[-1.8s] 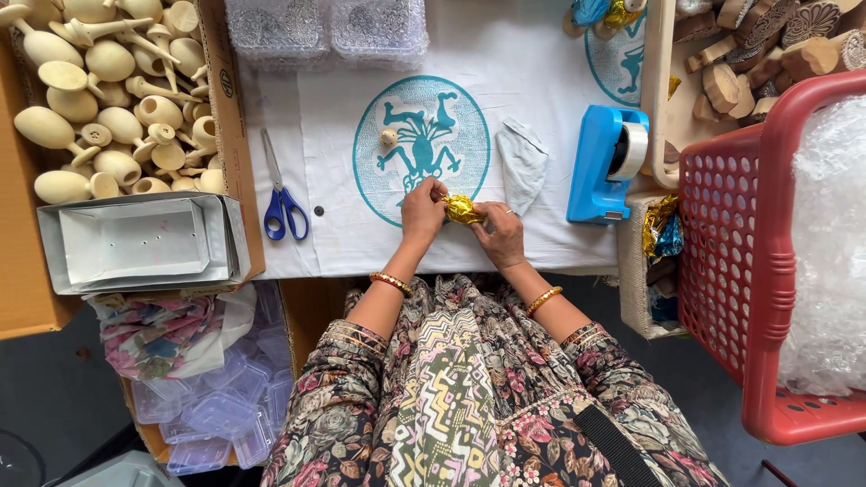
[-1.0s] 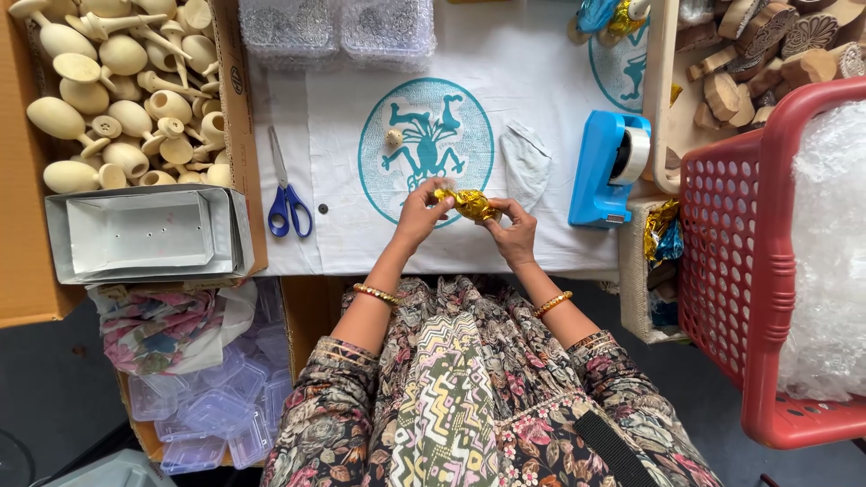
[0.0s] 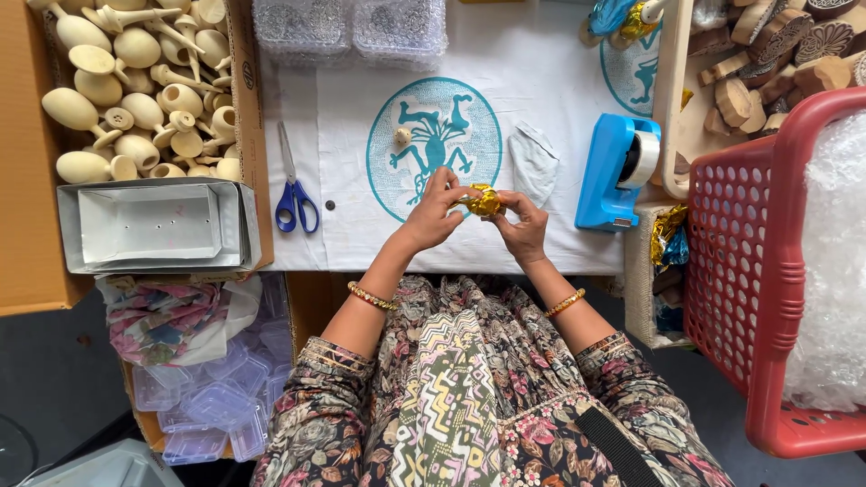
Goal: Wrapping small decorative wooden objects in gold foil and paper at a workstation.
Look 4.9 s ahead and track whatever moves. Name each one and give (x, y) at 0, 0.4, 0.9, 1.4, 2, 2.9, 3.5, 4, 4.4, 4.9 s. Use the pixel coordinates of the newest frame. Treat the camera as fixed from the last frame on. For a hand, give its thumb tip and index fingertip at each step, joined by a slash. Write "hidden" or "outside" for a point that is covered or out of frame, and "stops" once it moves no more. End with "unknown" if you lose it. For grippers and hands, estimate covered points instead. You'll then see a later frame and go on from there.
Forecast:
gold foil-wrapped wooden goblet: (483, 202) (471, 196) (482, 201) (465, 206) (469, 195) (471, 197) (484, 202) (495, 205) (496, 199) (481, 191)
left hand: (459, 214)/(477, 197) (461, 189)/(455, 183) (470, 219)/(472, 207) (460, 207)/(472, 189) (470, 214)/(470, 180) (466, 211)/(467, 195) (474, 214)/(468, 199) (479, 213)/(474, 205) (485, 223)/(479, 202) (477, 213)/(477, 204)
right hand: (486, 212)/(496, 197) (481, 204)/(488, 191) (493, 197)/(493, 186) (478, 206)/(479, 194) (476, 204)/(480, 193) (479, 209)/(486, 201) (483, 219)/(477, 204) (488, 218)/(484, 205) stops

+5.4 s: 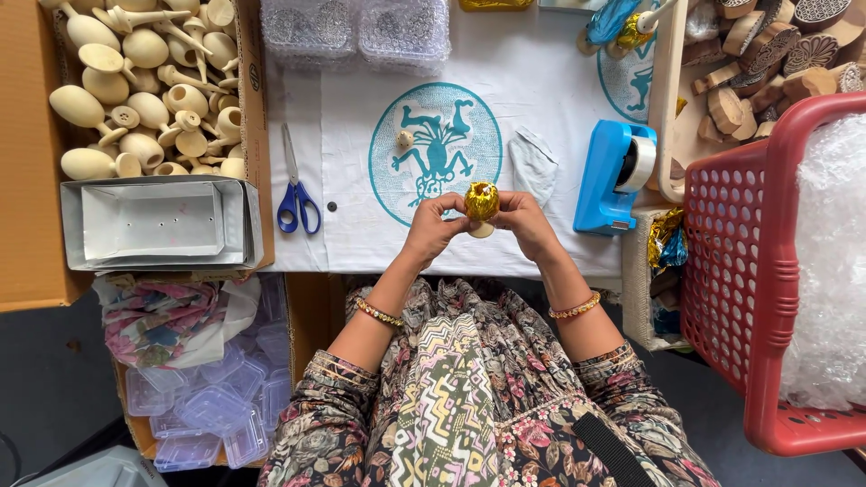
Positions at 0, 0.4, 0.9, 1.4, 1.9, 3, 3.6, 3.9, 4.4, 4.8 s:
gold foil-wrapped wooden goblet: (482, 204) (488, 212) (492, 192) (496, 189) (493, 194) (489, 183) (490, 186) (487, 180) (484, 188) (466, 183)
left hand: (478, 223)/(473, 219) (482, 229)/(477, 223) (490, 215)/(486, 210) (489, 207)/(487, 207) (490, 214)/(488, 210) (481, 200)/(478, 201) (476, 201)/(474, 198) (472, 197)/(476, 191) (462, 202)/(467, 190) (448, 200)/(449, 196)
right hand: (486, 215)/(476, 205) (490, 219)/(482, 204) (504, 206)/(493, 204) (508, 206)/(495, 204) (508, 208)/(504, 206) (495, 204)/(488, 198) (490, 210)/(484, 196) (486, 204)/(481, 192) (474, 207)/(471, 196) (462, 202)/(457, 192)

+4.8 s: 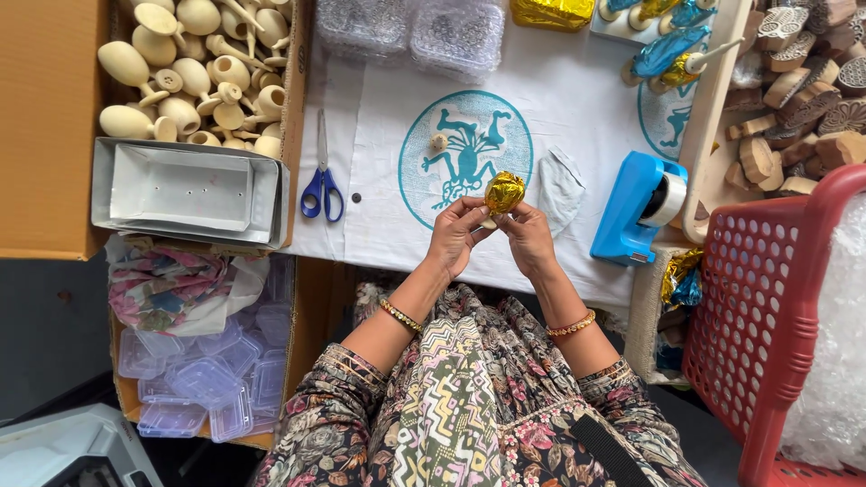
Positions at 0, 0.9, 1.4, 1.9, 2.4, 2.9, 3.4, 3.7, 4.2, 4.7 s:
gold foil-wrapped wooden goblet: (503, 195) (430, 185) (389, 186) (474, 193) (500, 202) (515, 201) (529, 201) (539, 201) (540, 219) (517, 219)
strip of clear tape: hidden hidden hidden hidden hidden (649, 239) (631, 262) (620, 267) hidden hidden
left hand: (483, 209)/(485, 204) (418, 200)/(415, 202) (381, 203)/(379, 203) (457, 204)/(455, 204) (483, 210)/(480, 211) (497, 208)/(493, 210) (510, 207)/(505, 209) (518, 208)/(514, 209) (522, 225)/(517, 224) (520, 227)/(513, 206)
right hand: (496, 213)/(493, 202) (484, 200)/(488, 187) (480, 195)/(476, 189) (646, 267)/(660, 261) (647, 249)/(648, 246) (639, 258)/(644, 254) (625, 260)/(647, 269) (608, 268)/(622, 266) (548, 236)/(551, 226) (521, 224)/(526, 206)

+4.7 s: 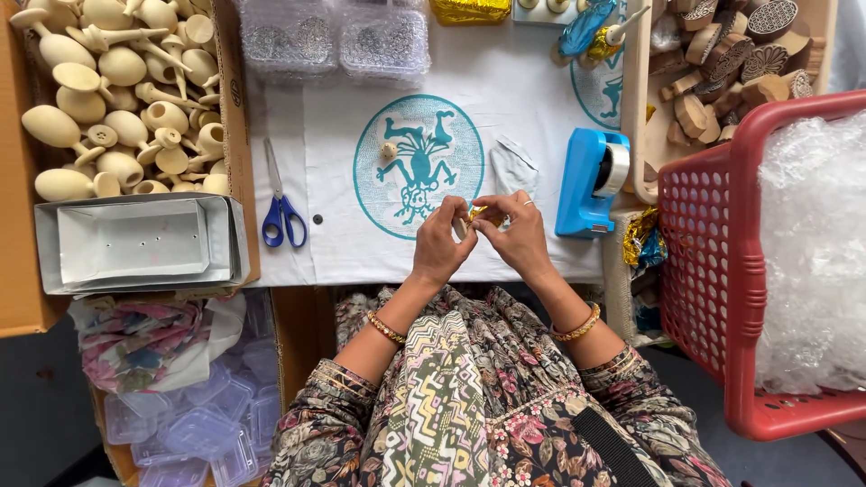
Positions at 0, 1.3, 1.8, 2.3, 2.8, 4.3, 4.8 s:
gold foil-wrapped wooden goblet: (470, 219) (472, 185) (475, 194) (477, 209) (475, 222) (486, 232) (485, 236)
left hand: (475, 226)/(462, 208) (474, 191)/(468, 177) (467, 181)/(474, 174) (469, 190)/(482, 187) (474, 200)/(490, 199) (479, 217)/(488, 208) (477, 223)/(489, 213)
right hand: (474, 223)/(475, 205) (478, 200)/(479, 195) (493, 202)/(499, 199) (497, 200)/(497, 180) (491, 212)/(490, 208) (491, 222)/(494, 212) (488, 226)/(493, 215)

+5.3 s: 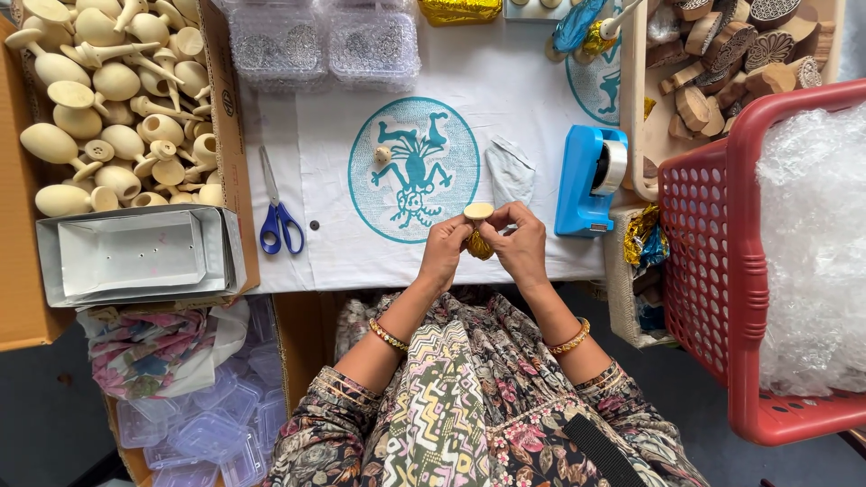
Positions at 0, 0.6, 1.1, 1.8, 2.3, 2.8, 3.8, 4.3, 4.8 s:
gold foil-wrapped wooden goblet: (479, 235) (475, 221) (474, 206) (433, 172) (432, 171) (426, 176) (427, 175) (446, 176) (472, 123)
slender wooden stopper: (383, 154) (383, 154) (383, 154) (383, 154) (367, 161) (445, 173) (437, 170) (448, 172) (461, 110)
left hand: (471, 224)/(486, 219) (461, 209)/(468, 198) (456, 210)/(448, 184) (434, 188)/(433, 156) (435, 191)/(423, 159) (438, 192)/(423, 155) (419, 199)/(411, 153) (440, 174)/(442, 160) (468, 115)/(462, 102)
right hand: (483, 221)/(491, 223) (470, 243)/(486, 205) (471, 223)/(485, 193) (428, 184)/(435, 154) (371, 163)/(363, 154) (437, 173)/(437, 166) (432, 195)/(445, 150) (438, 184)/(439, 157) (495, 197)/(524, 166)

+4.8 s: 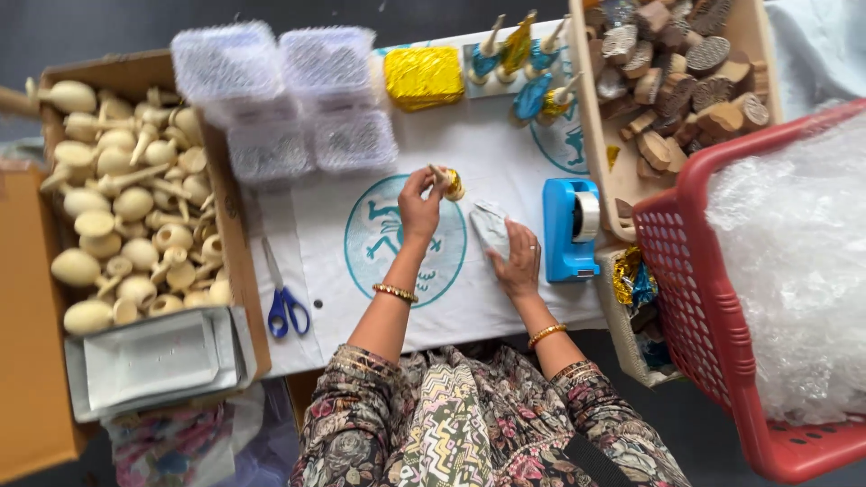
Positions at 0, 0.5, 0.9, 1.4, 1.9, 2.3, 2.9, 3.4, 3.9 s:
gold foil-wrapped wooden goblet: (452, 185) (498, 108) (515, 103) (515, 103) (513, 106) (514, 104) (516, 102) (521, 102) (507, 98)
slender wooden stopper: (440, 176) (497, 98) (517, 94) (515, 94) (516, 95) (518, 90) (523, 87) (527, 87) (519, 83)
left hand: (446, 180)/(440, 169) (500, 102)/(498, 92) (514, 113)/(520, 89) (509, 112)/(524, 84) (518, 111)/(511, 92) (519, 102)/(523, 89) (533, 99)/(518, 85) (528, 96)/(528, 84) (507, 114)/(505, 89)

